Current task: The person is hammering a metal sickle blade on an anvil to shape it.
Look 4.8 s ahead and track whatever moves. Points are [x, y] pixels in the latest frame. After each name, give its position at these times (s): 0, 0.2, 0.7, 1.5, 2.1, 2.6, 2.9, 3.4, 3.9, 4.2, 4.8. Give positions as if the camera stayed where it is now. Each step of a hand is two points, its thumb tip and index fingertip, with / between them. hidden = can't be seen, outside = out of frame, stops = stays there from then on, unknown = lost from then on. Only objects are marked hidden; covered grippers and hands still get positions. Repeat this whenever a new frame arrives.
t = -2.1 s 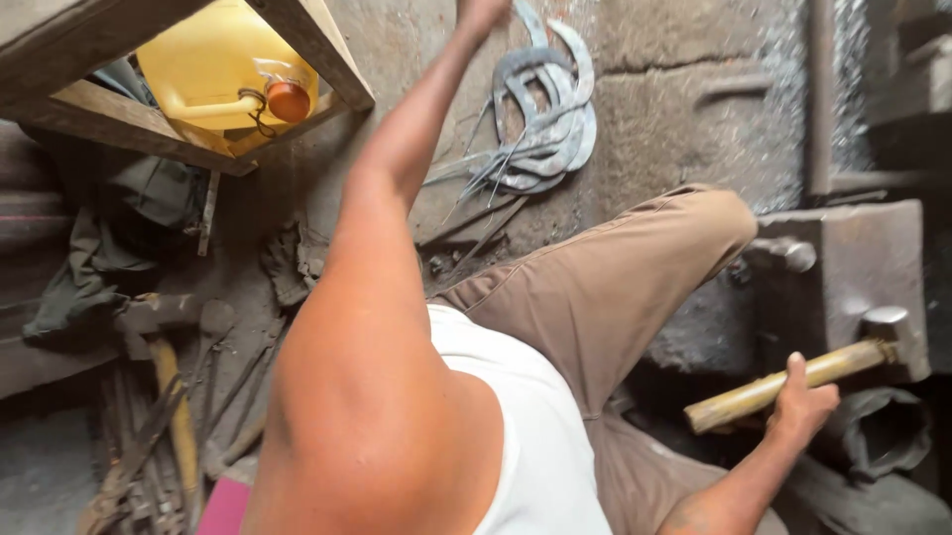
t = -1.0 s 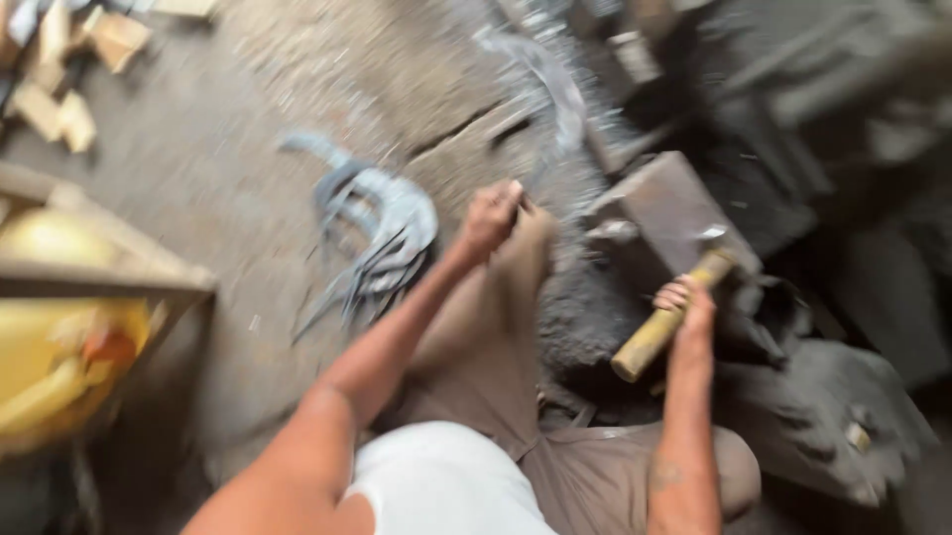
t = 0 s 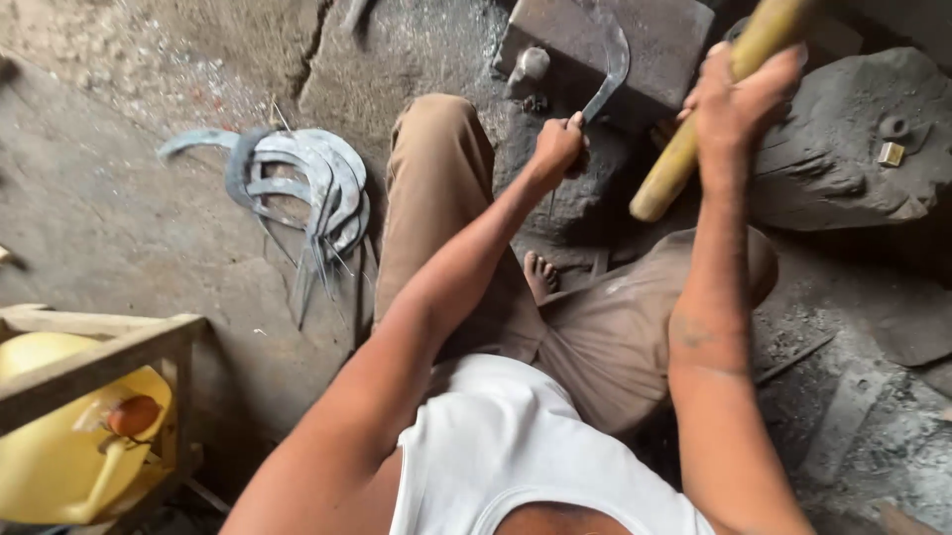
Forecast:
hammer with yellowish wooden handle: [736, 71] [684, 94] [660, 146] [628, 127] [691, 109] [682, 115] [682, 109] [635, 111] [638, 130] stops
curved metal sickle blade: [616, 62] [611, 79] [580, 47] [587, 73] [572, 67] [546, 53] [605, 73] [611, 80] [597, 61] [567, 53] [499, 61]
left hand: [578, 120]/[581, 147] [572, 125]/[579, 155] [563, 122]/[559, 126] [587, 117]/[583, 151] [580, 120]/[583, 149] [561, 117]/[563, 145] [572, 116]/[576, 138] [580, 116]/[586, 139] [570, 114]/[578, 120] [572, 120]/[575, 112] [496, 73]/[506, 85]
right hand: [704, 68]/[732, 66] [660, 108]/[682, 100] [636, 172]/[656, 164] [633, 116]/[658, 105] [658, 107]/[687, 91] [661, 122]/[685, 108] [659, 112]/[683, 106] [631, 105]/[651, 96] [612, 138]/[626, 136] [589, 123]/[602, 122] [657, 88]/[671, 87]

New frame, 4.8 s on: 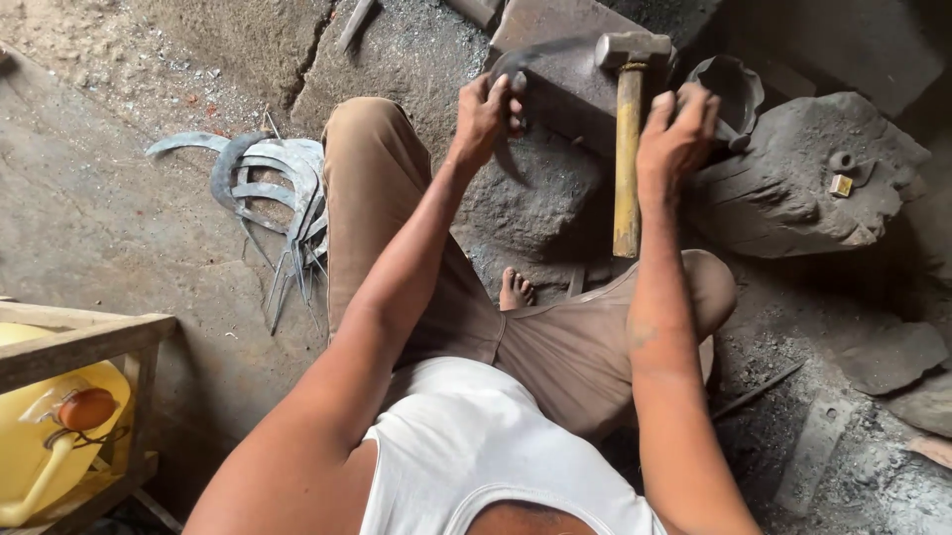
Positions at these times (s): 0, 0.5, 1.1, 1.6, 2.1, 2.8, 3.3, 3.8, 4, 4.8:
hammer with yellowish wooden handle: [629, 131] [598, 105] [596, 86] [623, 120] [703, 94] [637, 120] [650, 137] [668, 146] stops
curved metal sickle blade: [509, 67] [505, 85] [508, 73] [532, 90] [540, 100] [534, 105] [544, 119] [477, 123] [483, 137] [586, 208]
left hand: [504, 78]/[513, 91] [512, 90]/[518, 107] [516, 83]/[517, 99] [527, 103]/[523, 97] [525, 111]/[524, 115] [524, 115]/[511, 125] [520, 128]/[520, 135] [487, 92]/[499, 114] [485, 101]/[500, 119] [585, 199]/[573, 232]
right hand: [660, 99]/[674, 98] [580, 99]/[583, 108] [592, 107]/[609, 105] [599, 142]/[613, 139] [677, 79]/[704, 89] [631, 108]/[641, 106] [630, 114]/[638, 116] [695, 315]/[697, 326] [648, 378]/[651, 390] [814, 360]/[822, 354]

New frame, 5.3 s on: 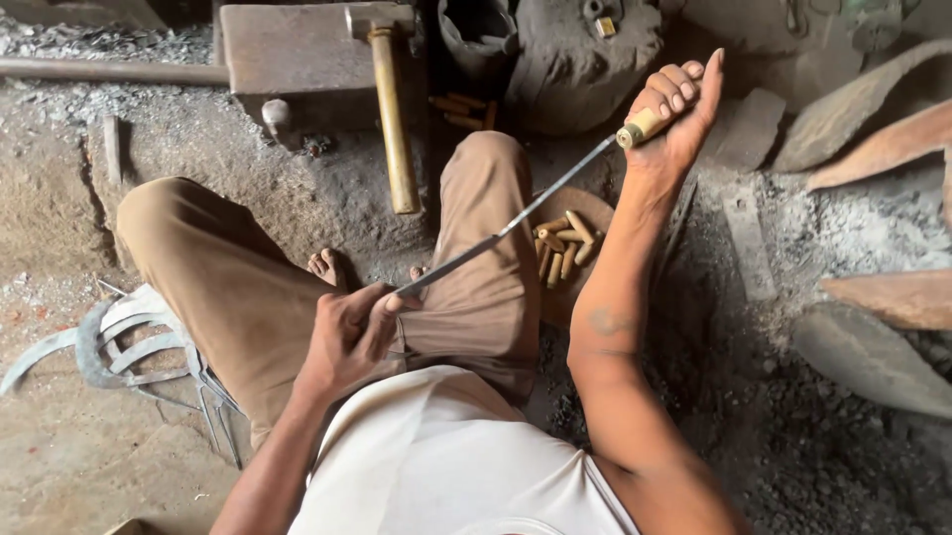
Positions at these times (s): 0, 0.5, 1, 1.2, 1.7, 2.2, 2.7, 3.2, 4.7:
curved metal sickle blade: [439, 272] [425, 268] [429, 269] [438, 265] [425, 271] [417, 265] [451, 281] [462, 292] [443, 298]
short wooden tool handle: [654, 116] [627, 94] [595, 100] [564, 102] [512, 86] [507, 45] [478, 128] [504, 148] [458, 163]
left hand: [398, 294]/[409, 309] [390, 289]/[404, 309] [396, 295]/[406, 311] [413, 301]/[407, 314] [411, 302]/[404, 310] [382, 290]/[417, 308] [442, 297]/[446, 326] [448, 305]/[448, 332] [436, 306]/[434, 326]
right hand: [722, 59]/[699, 78] [687, 27]/[665, 54] [658, 25]/[631, 53] [611, 9]/[588, 45] outside/[532, 29] outside/[488, 6] [464, 49]/[478, 76] [489, 74]/[499, 101] [437, 92]/[455, 120]

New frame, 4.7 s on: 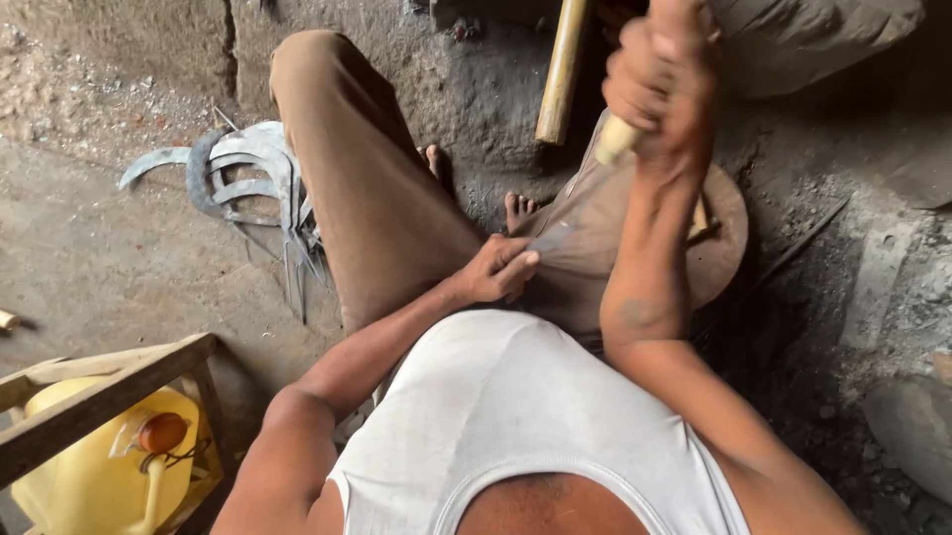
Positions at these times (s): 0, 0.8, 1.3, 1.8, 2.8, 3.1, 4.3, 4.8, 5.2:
curved metal sickle blade: [546, 242] [552, 238] [545, 236] [556, 269] [540, 265] [533, 266] [540, 211] [553, 215] [556, 225]
short wooden tool handle: [640, 97] [670, 93] [677, 76] [741, 143] [595, 159] hidden hidden hidden hidden
short wooden tool handle: hidden hidden hidden hidden hidden hidden [690, 229] [792, 63] [764, 47]
left hand: [537, 249]/[526, 269] [537, 247]/[518, 268] [533, 251]/[512, 272] [541, 279]/[511, 297] [529, 274]/[507, 297] [527, 273]/[503, 296] [527, 226]/[507, 255] [534, 228]/[517, 247] [537, 242]/[513, 260]
right hand: outside/[661, 40] [667, 26]/[678, 47] outside/[709, 25] [816, 32]/[784, 97] [628, 154]/[616, 158] [593, 186]/[606, 183] [720, 209]/[712, 191] outside/[864, 13] outside

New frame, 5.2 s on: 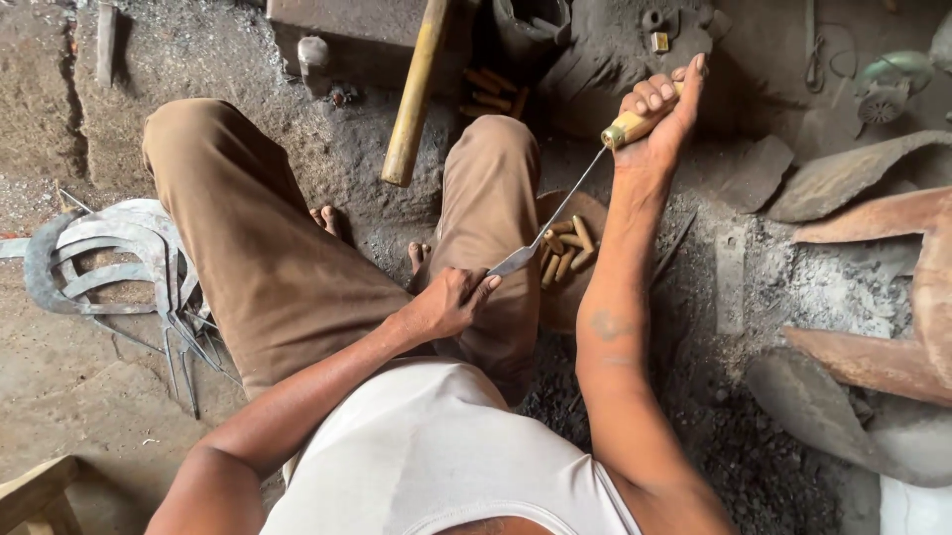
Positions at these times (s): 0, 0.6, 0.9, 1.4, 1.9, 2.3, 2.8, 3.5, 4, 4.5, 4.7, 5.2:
hammer with yellowish wooden handle: [421, 71] [421, 71] [421, 71] [421, 71] [421, 71] [438, 82] [456, 84] [378, 113] [450, 124] [440, 98] [443, 78] [605, 208]
curved metal sickle blade: [510, 263] [506, 268] [491, 259] [461, 243] [305, 136] [285, 105] hidden hidden hidden [353, 152] [371, 166] [363, 154]
short wooden tool handle: [643, 117] [582, 167] [534, 195] [511, 183] [358, 79] [314, 29] [266, 37] [262, 57] [297, 47] [356, 53] [360, 59] [335, 60]
left hand: [497, 280]/[476, 298] [493, 284]/[473, 308] [484, 274]/[472, 297] [467, 256]/[453, 271] [325, 27]/outside [388, 52]/[373, 30] [353, 23]/[336, 46] [346, 40]/[340, 49] [359, 35]/[351, 61] [376, 44]/[380, 73] [388, 43]/[390, 76] [374, 43]/[365, 61]
right hand: [707, 63]/[682, 79] [594, 95]/[591, 117] [535, 138]/[538, 147] [558, 95]/[567, 135] [358, 57]/[369, 56] [432, 70]/[457, 62] [448, 28]/[449, 48] [348, 102]/[367, 89] [416, 95]/[438, 105] [412, 57]/[433, 82] [409, 51]/[433, 64] [554, 182]/[573, 183]

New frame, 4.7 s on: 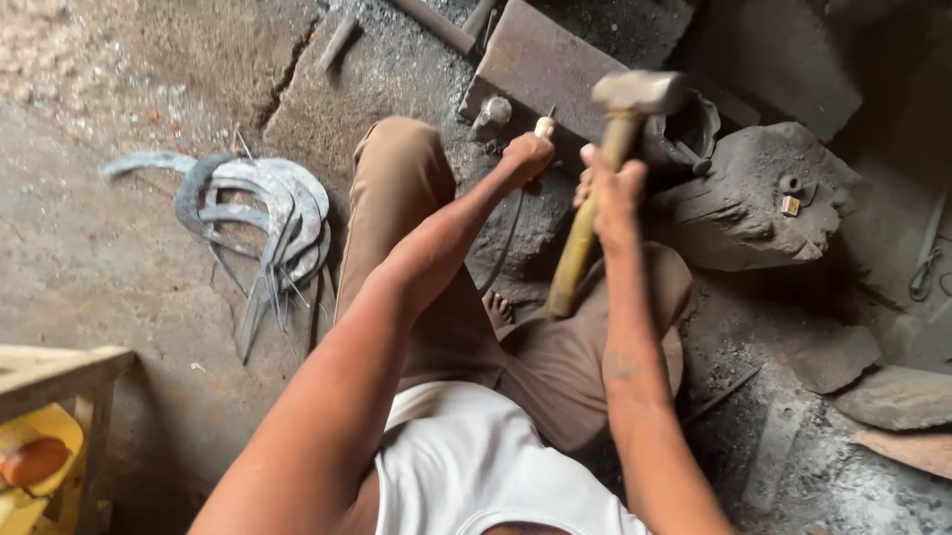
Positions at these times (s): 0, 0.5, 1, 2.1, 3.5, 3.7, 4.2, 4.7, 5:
hammer with yellowish wooden handle: [605, 178] [732, 362] [671, 417] [742, 436] [652, 229] [661, 227] [748, 170] [608, 176] [626, 187]
curved metal sickle blade: [515, 223] [525, 217] [535, 212] [535, 212] [535, 212] [535, 212] [521, 221] hidden hidden
short wooden tool handle: [541, 135] [531, 134] [545, 166] [545, 166] [545, 166] [545, 166] [553, 125] [564, 134] [553, 113]
short flat metal bar: [336, 42] [336, 42] [334, 86] [602, 106] [471, 34] [335, 70] stops
left hand: [558, 123]/[542, 147] [552, 123]/[534, 131] [381, 69]/[374, 51] [592, 103]/[582, 86] [459, 33]/[466, 31] [487, 94]/[479, 85] [557, 130]/[537, 133] [561, 131]/[542, 129] [574, 112]/[557, 125]
right hand: [587, 146]/[599, 163] [703, 322]/[719, 330] [746, 422]/[734, 424] [652, 394]/[670, 391] [608, 248]/[617, 254] [613, 246]/[623, 254] [727, 204]/[680, 206] [596, 157]/[594, 188] [624, 183]/[610, 209]

